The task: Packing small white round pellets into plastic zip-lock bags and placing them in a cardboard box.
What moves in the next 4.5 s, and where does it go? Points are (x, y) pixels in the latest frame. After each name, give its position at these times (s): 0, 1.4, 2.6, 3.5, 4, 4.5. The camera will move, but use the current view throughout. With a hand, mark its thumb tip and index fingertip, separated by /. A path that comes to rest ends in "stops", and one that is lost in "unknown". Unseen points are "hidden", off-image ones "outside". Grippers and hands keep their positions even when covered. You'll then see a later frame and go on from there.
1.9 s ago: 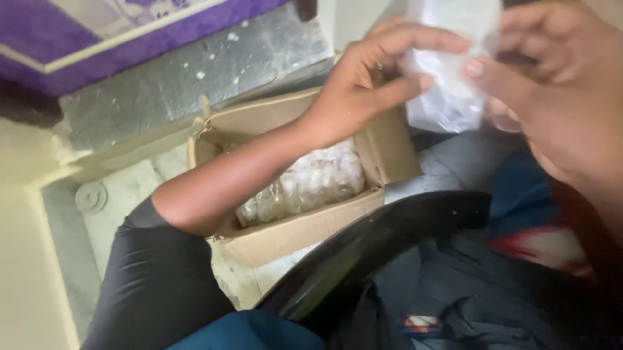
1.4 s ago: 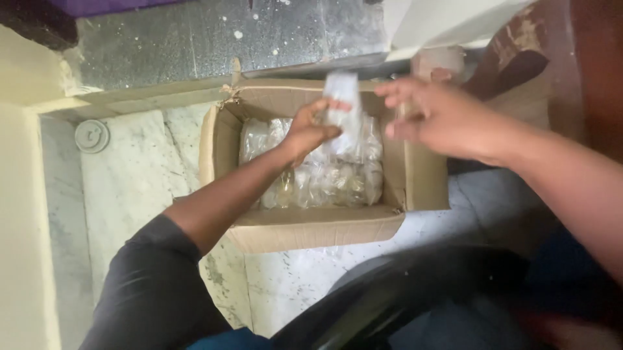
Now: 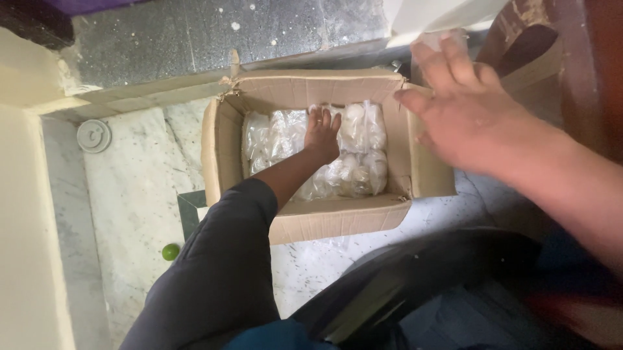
right hand: (425, 132)/(399, 85) outside outside outside unknown

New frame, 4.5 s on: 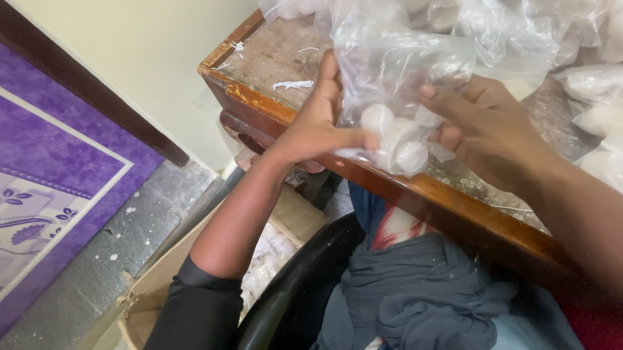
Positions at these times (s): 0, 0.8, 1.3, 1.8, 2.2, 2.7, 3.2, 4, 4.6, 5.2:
zip-lock bag of white round pellets: (397, 112) (392, 105) (393, 112) (383, 112) (384, 109) (376, 132) (359, 121) (351, 108) (352, 119) (327, 107)
left hand: (375, 133)/(356, 45) (371, 138)/(372, 82) (364, 87)/(383, 88) (350, 80)/(371, 78) (375, 132)/(374, 105) (367, 116)/(378, 98) (344, 96)/(359, 84) (357, 115)/(360, 81) (357, 137)/(362, 96) (346, 127)/(311, 56)
right hand: (425, 93)/(412, 104) (405, 126)/(411, 96) (420, 101)/(407, 95) (420, 96)/(413, 98) (409, 110)/(412, 79) (414, 128)/(400, 116) (384, 159)/(377, 103) (383, 131)/(377, 88) (376, 147)/(381, 92) (366, 141)/(364, 92)

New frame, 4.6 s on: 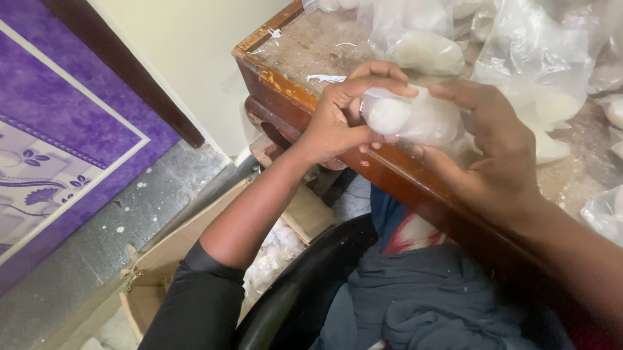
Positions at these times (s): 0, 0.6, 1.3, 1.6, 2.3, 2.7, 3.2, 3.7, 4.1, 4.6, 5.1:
zip-lock bag of white round pellets: (411, 117) (390, 101) (159, 233) (185, 256) (209, 271) (200, 273) (192, 265) (192, 265) hidden hidden hidden
zip-lock bag of long white pieces: (533, 83) (533, 83) (533, 83) (533, 83) (533, 83) (533, 83) (533, 83) (533, 83) (533, 83) (533, 83) (499, 99)
left hand: (395, 138)/(407, 97) (390, 125)/(363, 48) (198, 217)/(193, 198) (212, 243)/(206, 237) (212, 259)/(189, 270) (216, 269)/(200, 263) (235, 253)/(209, 236) (254, 243)/(224, 187) (354, 151)/(386, 102) (530, 115)/(473, 127) (489, 77)/(493, 76)
right hand: (418, 150)/(436, 94) (412, 143)/(419, 92) (261, 163)/(256, 155) (326, 129)/(321, 126) (253, 176)/(252, 166) (244, 185)/(242, 175) (234, 202)/(224, 187) (276, 236)/(244, 213) (398, 174)/(391, 151) (416, 178)/(404, 167) (576, 60)/(570, 57)

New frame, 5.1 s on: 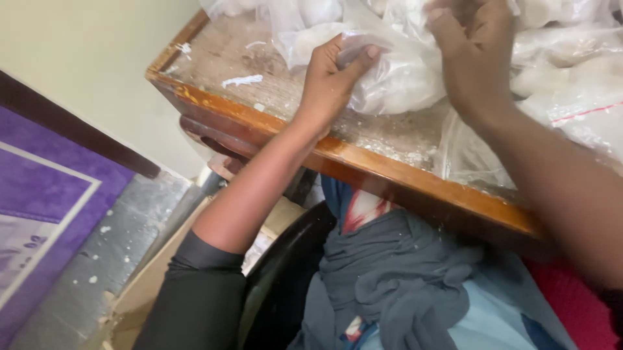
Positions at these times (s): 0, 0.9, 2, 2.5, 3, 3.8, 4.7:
zip-lock bag of long white pieces: (397, 70) (378, 38) (388, 45) (380, 40) (388, 46) (385, 53) (377, 60)
left hand: (378, 53)/(385, 50) (304, 5)/outside (369, 49)/(369, 51) (364, 51)/(369, 54) (369, 53)/(376, 47) (365, 49)/(373, 53) (360, 46)/(367, 59)
right hand: (444, 18)/(440, 17) (383, 38)/(377, 67) (399, 51)/(390, 43) (392, 53)/(383, 44) (389, 54)/(387, 43) (391, 51)/(388, 40) (387, 60)/(388, 37)

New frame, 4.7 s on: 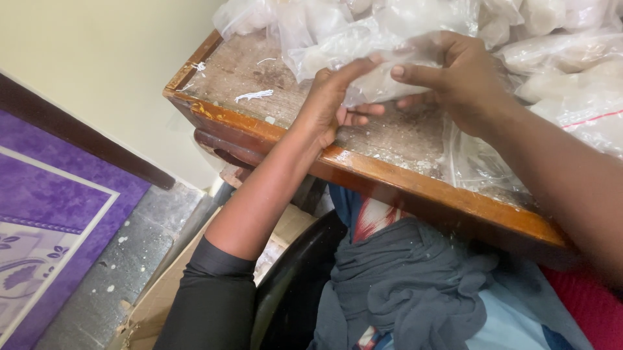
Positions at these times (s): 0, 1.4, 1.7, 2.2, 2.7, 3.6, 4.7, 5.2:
zip-lock bag of long white pieces: (387, 73) (390, 72) (387, 72) (389, 73) (395, 74) (385, 75) (171, 228) (168, 312)
left hand: (372, 60)/(378, 72) (377, 72)/(375, 55) (362, 86)/(344, 38) (368, 72)/(364, 37) (370, 63)/(380, 32) (366, 60)/(366, 53) (202, 205)/(201, 193) (183, 300)/(181, 295)
right hand: (397, 73)/(398, 51) (402, 64)/(403, 42) (401, 85)/(404, 28) (398, 85)/(410, 25) (407, 72)/(410, 37) (400, 74)/(403, 52) (234, 230)/(202, 205) (250, 216)/(235, 207)

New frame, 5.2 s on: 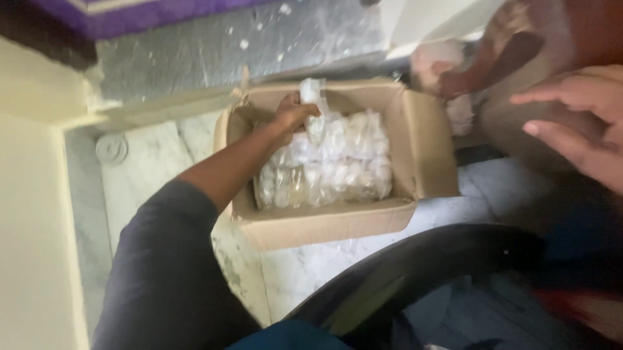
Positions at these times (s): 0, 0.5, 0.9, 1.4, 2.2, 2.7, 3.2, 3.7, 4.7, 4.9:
zip-lock bag of long white pieces: (312, 109) (283, 130) (285, 134) (278, 133) (325, 129) hidden hidden hidden hidden hidden
left hand: (320, 111)/(318, 104) (282, 124)/(278, 117) (285, 132)/(271, 121) (294, 139)/(275, 124) (452, 168)/(474, 82) outside outside outside outside outside
right hand: (525, 132)/(517, 103) (525, 134)/(511, 114) (497, 134)/(483, 115) (459, 151)/(443, 129) (531, 179)/(496, 148) outside outside outside outside outside

